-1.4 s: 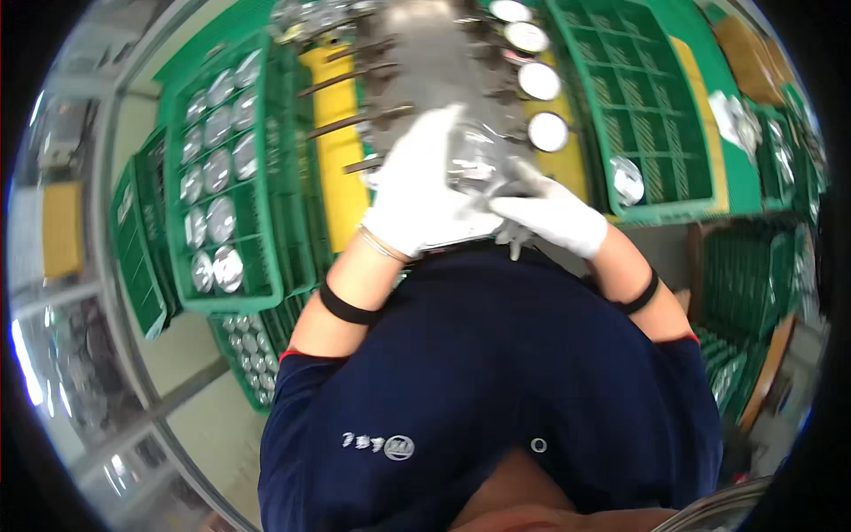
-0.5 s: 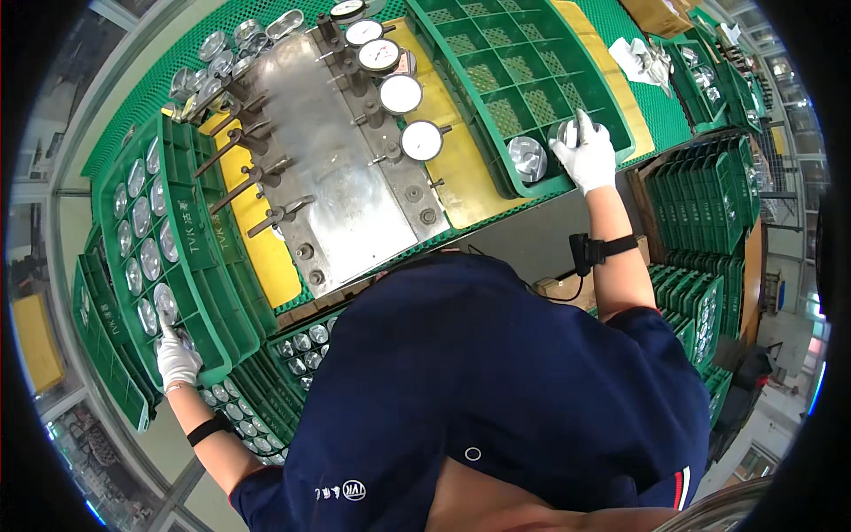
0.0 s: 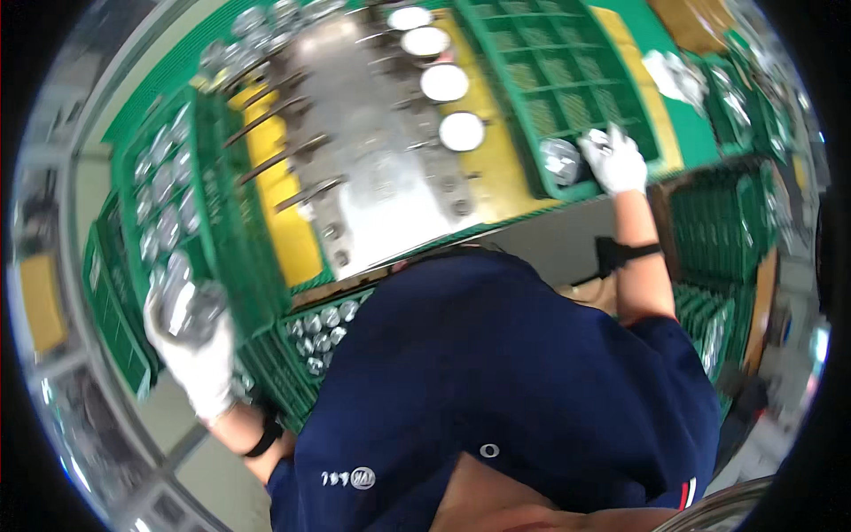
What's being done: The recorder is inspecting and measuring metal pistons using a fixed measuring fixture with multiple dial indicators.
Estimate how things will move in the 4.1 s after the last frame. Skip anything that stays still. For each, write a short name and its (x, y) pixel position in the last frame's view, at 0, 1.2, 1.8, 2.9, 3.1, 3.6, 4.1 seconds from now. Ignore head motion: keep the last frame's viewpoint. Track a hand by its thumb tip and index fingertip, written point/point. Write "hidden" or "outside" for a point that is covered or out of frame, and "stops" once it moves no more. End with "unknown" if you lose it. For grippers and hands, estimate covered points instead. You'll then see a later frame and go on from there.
silver metal piston: (190, 309) (199, 224) (366, 176) (369, 153) (415, 216) (651, 144) (647, 143)
left hand: (221, 310)/(160, 286) (231, 193)/(291, 159) (400, 199)/(373, 140) (393, 177)/(367, 119) (443, 244)/(424, 153) (177, 323)/(156, 293) (171, 318)/(127, 294)
right hand: (585, 142)/(616, 124) (571, 152)/(578, 131) (430, 220)/(426, 184) (424, 208)/(427, 156) (457, 188)/(421, 189) (643, 140)/(671, 127) (634, 139)/(656, 126)

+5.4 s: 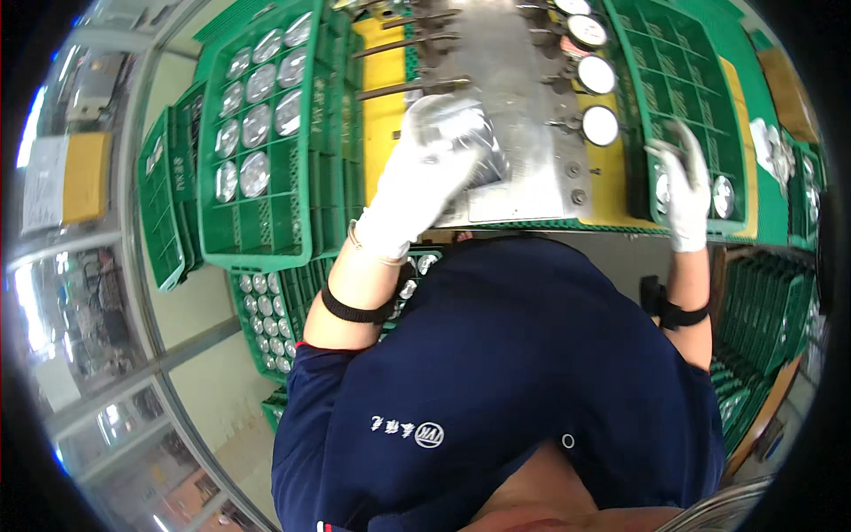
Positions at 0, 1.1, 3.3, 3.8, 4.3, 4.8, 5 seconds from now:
silver metal piston: (465, 140) (518, 117) (662, 136) stops
silver metal piston: (254, 174) (254, 174) (348, 171) (429, 151) (431, 146) (390, 129) (423, 126)
left hand: (475, 149)/(460, 110) (522, 141)/(507, 79) (395, 180)/(328, 123) (457, 171)/(388, 108) (467, 174)/(388, 96) (348, 117)/(417, 92) (382, 112)/(440, 97)
right hand: (663, 152)/(671, 123) (537, 186)/(547, 137) (699, 128)/(694, 125) (696, 145)/(688, 135) (685, 144)/(678, 135) (679, 149)/(673, 139) (664, 152)/(657, 139)

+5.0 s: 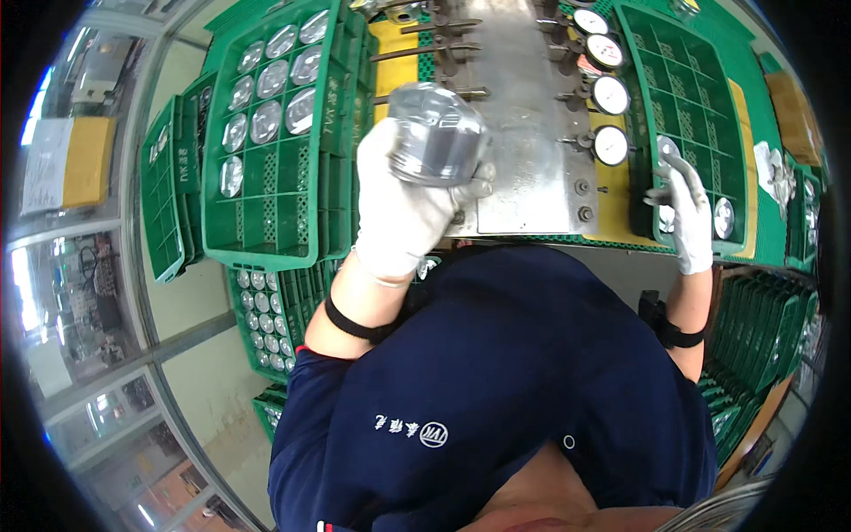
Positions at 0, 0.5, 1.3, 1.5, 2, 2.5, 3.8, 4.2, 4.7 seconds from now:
silver metal piston: (436, 136) (522, 153) (531, 133) (527, 132) (631, 199) (731, 191) hidden (697, 166) (697, 166)
silver metal piston: (231, 176) (231, 176) (231, 176) (231, 176) (230, 153) (230, 139) (359, 156) (405, 142) (519, 168)
left hand: (401, 121)/(457, 108) (523, 182)/(529, 119) (528, 156)/(524, 95) (524, 158)/(523, 96) (286, 146)/(275, 106) (228, 182)/(219, 147) (303, 154)/(377, 122) (365, 123)/(446, 117) (520, 194)/(515, 127)
right hand: (669, 171)/(662, 157) (553, 212)/(551, 177) (546, 200)/(554, 153) (541, 201)/(550, 156) (684, 196)/(632, 151) (753, 187)/(750, 164) (682, 155)/(682, 144) (659, 187)/(658, 168) (558, 206)/(552, 174)

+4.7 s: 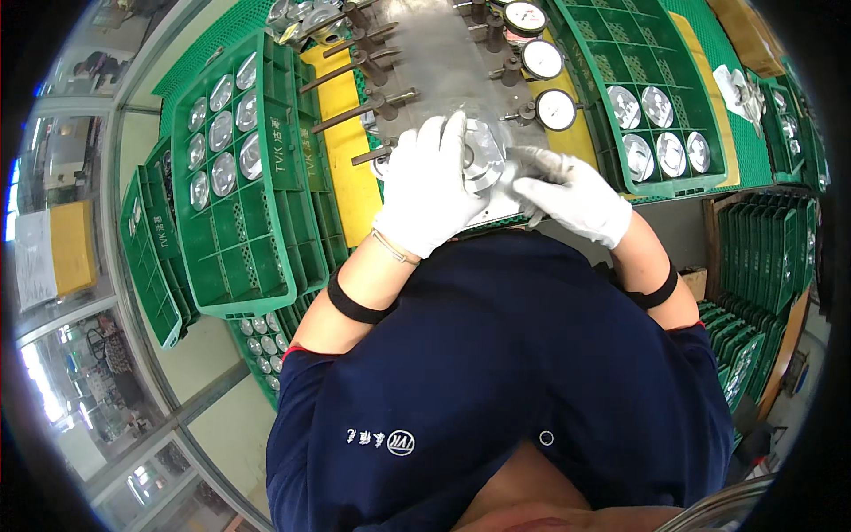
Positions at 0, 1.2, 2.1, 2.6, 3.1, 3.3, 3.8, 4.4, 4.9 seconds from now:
silver metal piston: (472, 157) (533, 175) (687, 107) (695, 117) stops
silver metal piston: (251, 156) (251, 156) (251, 156) (251, 156) (251, 156) (263, 212) (254, 215) (249, 279) (286, 222)
green plastic compartment tray: (231, 181) (231, 181) (236, 171) (245, 181) (236, 226) stops
left hand: (481, 182)/(459, 117) (531, 207)/(545, 119) (227, 270)/(204, 281) (245, 297)/(244, 304) (227, 265)/(194, 242) (273, 219)/(242, 181) (262, 231)/(239, 189) (283, 287)/(208, 264) (336, 241)/(237, 203)
right hand: (521, 186)/(509, 155) (549, 180)/(515, 147) (671, 105)/(691, 93) (687, 82)/(683, 68) (645, 75)/(636, 63) (606, 85)/(595, 68) (597, 98)/(584, 76) (591, 81)/(570, 59) (621, 95)/(602, 75)

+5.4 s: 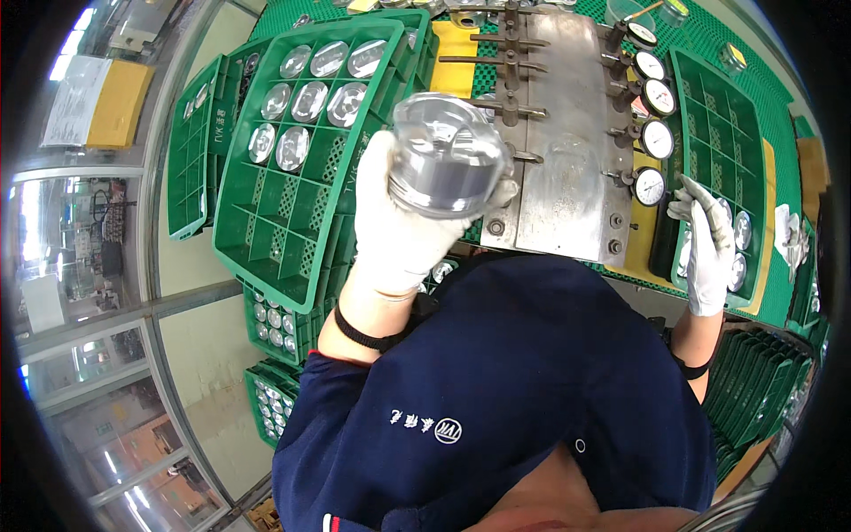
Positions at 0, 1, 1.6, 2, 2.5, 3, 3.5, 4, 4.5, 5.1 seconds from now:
silver metal piston: (445, 156) (585, 181) (586, 162) (624, 212) (768, 173) (704, 155) stops
silver metal piston: (347, 104) (347, 104) (347, 104) (347, 104) (329, 99) (314, 87) (463, 140) (477, 134) (576, 195) (588, 165)
left hand: (407, 143)/(457, 116) (568, 207)/(588, 151) (568, 181)/(577, 123) (609, 244)/(636, 165) (329, 112)/(328, 68) (319, 109)/(301, 51) (489, 180)/(428, 90) (426, 109)/(517, 126) (559, 225)/(572, 152) (563, 188)/(582, 128)
right hand: (693, 205)/(687, 181) (602, 233)/(593, 203) (581, 233)/(594, 186) (624, 215)/(603, 177) (764, 171)/(766, 150) (684, 145)/(704, 147) (729, 176)/(724, 168) (715, 209)/(710, 191) (633, 219)/(622, 194) (581, 231)/(594, 186)

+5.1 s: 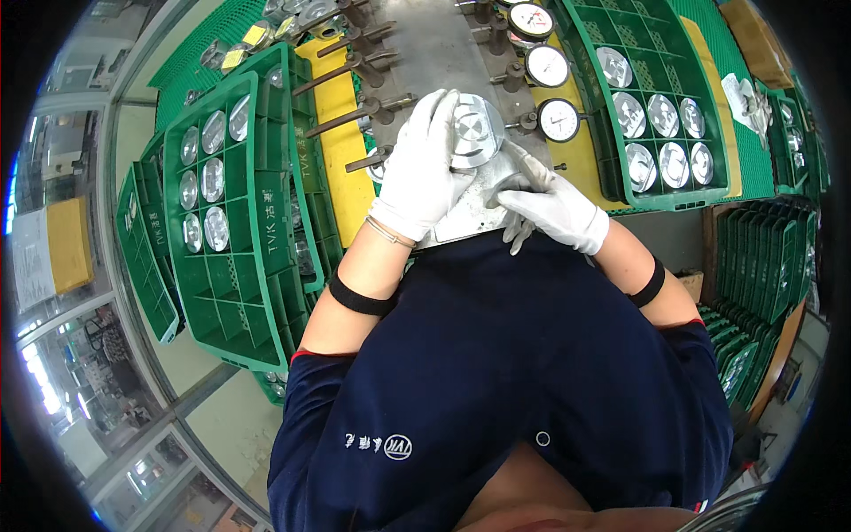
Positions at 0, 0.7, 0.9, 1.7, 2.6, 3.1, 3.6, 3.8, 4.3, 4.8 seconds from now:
silver metal piston: (469, 132) (486, 185) (554, 165) (668, 68) (647, 70) stops
silver metal piston: (217, 229) (217, 229) (217, 229) (198, 221) (336, 173) (464, 164) (470, 131) (469, 128) (495, 163) (648, 178)
left hand: (467, 161)/(456, 93) (511, 211)/(489, 104) (313, 157)/(292, 95) (217, 244)/(170, 207) (282, 171)/(357, 140) (466, 192)/(449, 116) (472, 158)/(464, 92) (470, 155)/(462, 90) (497, 189)/(476, 96) (235, 131)/(228, 111)
right hand: (499, 199)/(504, 143) (529, 170)/(499, 148) (646, 119)/(571, 100) (651, 69)/(648, 61) (649, 97)/(643, 88) (558, 160)/(546, 142) (498, 203)/(505, 142) (499, 198)/(503, 140) (509, 188)/(501, 137) (708, 144)/(636, 112)

